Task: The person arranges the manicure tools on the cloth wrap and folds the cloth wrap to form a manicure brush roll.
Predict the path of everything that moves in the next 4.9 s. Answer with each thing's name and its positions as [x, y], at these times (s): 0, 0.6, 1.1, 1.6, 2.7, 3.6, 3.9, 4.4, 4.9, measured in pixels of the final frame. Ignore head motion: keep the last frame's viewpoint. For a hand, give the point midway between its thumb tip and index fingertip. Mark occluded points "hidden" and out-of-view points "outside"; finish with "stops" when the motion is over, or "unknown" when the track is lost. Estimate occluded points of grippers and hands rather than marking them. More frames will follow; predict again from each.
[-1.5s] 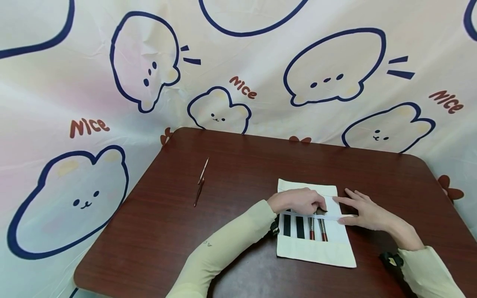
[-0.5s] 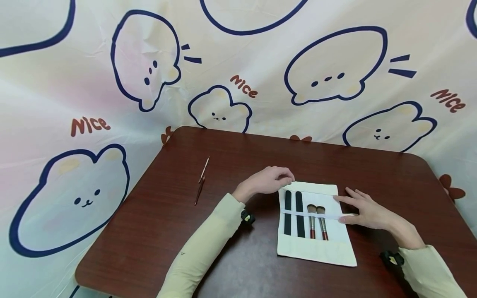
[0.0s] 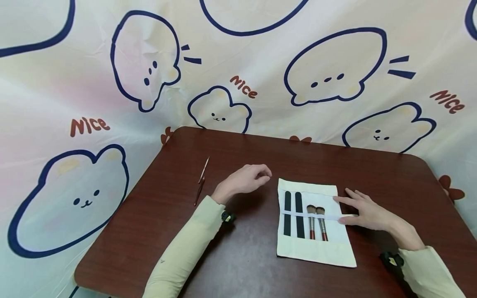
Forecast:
thin white nail brush: [204, 170] [204, 170] [204, 170] [205, 168] [204, 161] [225, 155] [234, 158] [257, 157] [279, 162]
left hand: [265, 178] [228, 162] [209, 161] [201, 166] [196, 169] [218, 161] [230, 162] [253, 158] [274, 159]

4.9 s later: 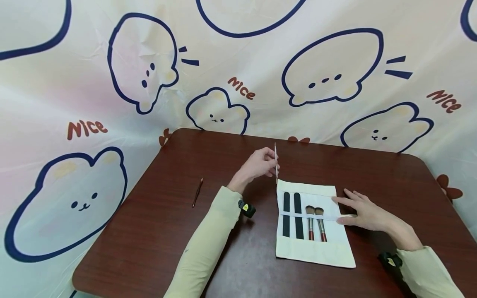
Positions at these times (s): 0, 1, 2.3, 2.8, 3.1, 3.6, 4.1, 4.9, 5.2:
thin white nail brush: [277, 163] [317, 183] [327, 205] [327, 212] [329, 222] [329, 227] stops
left hand: [273, 160] [314, 177] [324, 189] [320, 193] [321, 199] [323, 211] [324, 203] [286, 188] [262, 181]

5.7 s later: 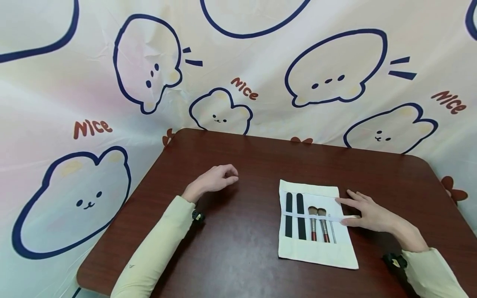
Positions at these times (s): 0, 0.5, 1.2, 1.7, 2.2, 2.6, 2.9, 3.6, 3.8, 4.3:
thin reddish-brown manicure tool: [201, 192] [201, 192] [201, 192] [205, 189] [228, 181] [246, 175] [269, 176] [314, 187] [325, 195] [334, 203]
left hand: [233, 177] [211, 176] [202, 177] [206, 178] [228, 170] [245, 163] [267, 164] [309, 171] [318, 176] [327, 184]

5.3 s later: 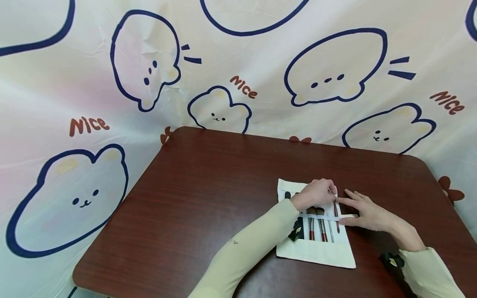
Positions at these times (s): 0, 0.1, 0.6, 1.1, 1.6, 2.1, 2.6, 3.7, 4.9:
thin white nail brush: [330, 227] [330, 227] [330, 227] [330, 227] [330, 227] [330, 227] [330, 227] [330, 227] [300, 194]
thin reddish-brown manicure tool: [336, 214] [337, 220] [339, 230] [339, 229] [339, 229] [339, 229] [339, 229] [339, 229] [299, 188]
cream cloth wrap: [314, 223] [314, 223] [314, 223] [314, 223] [314, 223] [314, 223] [314, 223] [313, 223] [292, 210]
left hand: [330, 197] [329, 200] [329, 213] [329, 205] [293, 179] [259, 173] [264, 179] [273, 186] [248, 233]
right hand: [331, 211] [331, 211] [333, 211] [331, 211] [334, 200] [332, 199] [333, 207] [343, 217] [286, 174]

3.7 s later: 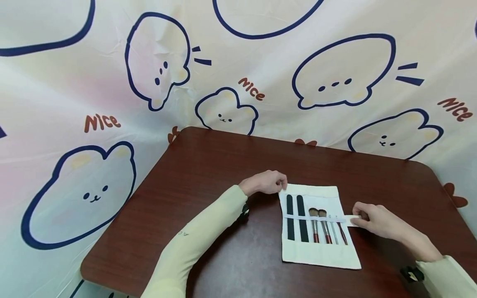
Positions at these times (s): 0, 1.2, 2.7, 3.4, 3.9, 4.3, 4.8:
thin white nail brush: [334, 229] [305, 196] [304, 197] [304, 197] [304, 197] [304, 197] hidden
thin reddish-brown manicure tool: [342, 231] [305, 190] stops
cream cloth wrap: [318, 225] [297, 212] [296, 211] [296, 210] [296, 207] [297, 203] [296, 202]
left hand: [278, 188] [254, 233] [252, 232] [252, 225] [252, 216] [255, 198] [257, 192]
right hand: [348, 220] [291, 176] [323, 244] [326, 246] [327, 233] [328, 213] [321, 203]

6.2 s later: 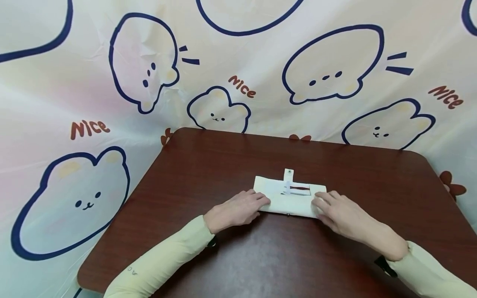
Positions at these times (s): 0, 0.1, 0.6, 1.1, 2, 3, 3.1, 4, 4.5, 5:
left hand: [259, 209] [258, 208] [257, 208] [259, 205] [257, 200] [257, 181] [257, 180] [260, 183] [263, 194] [263, 194]
right hand: [311, 209] [311, 215] [312, 217] [311, 213] [309, 209] [306, 187] [305, 186] [303, 187] [301, 195] [284, 187]

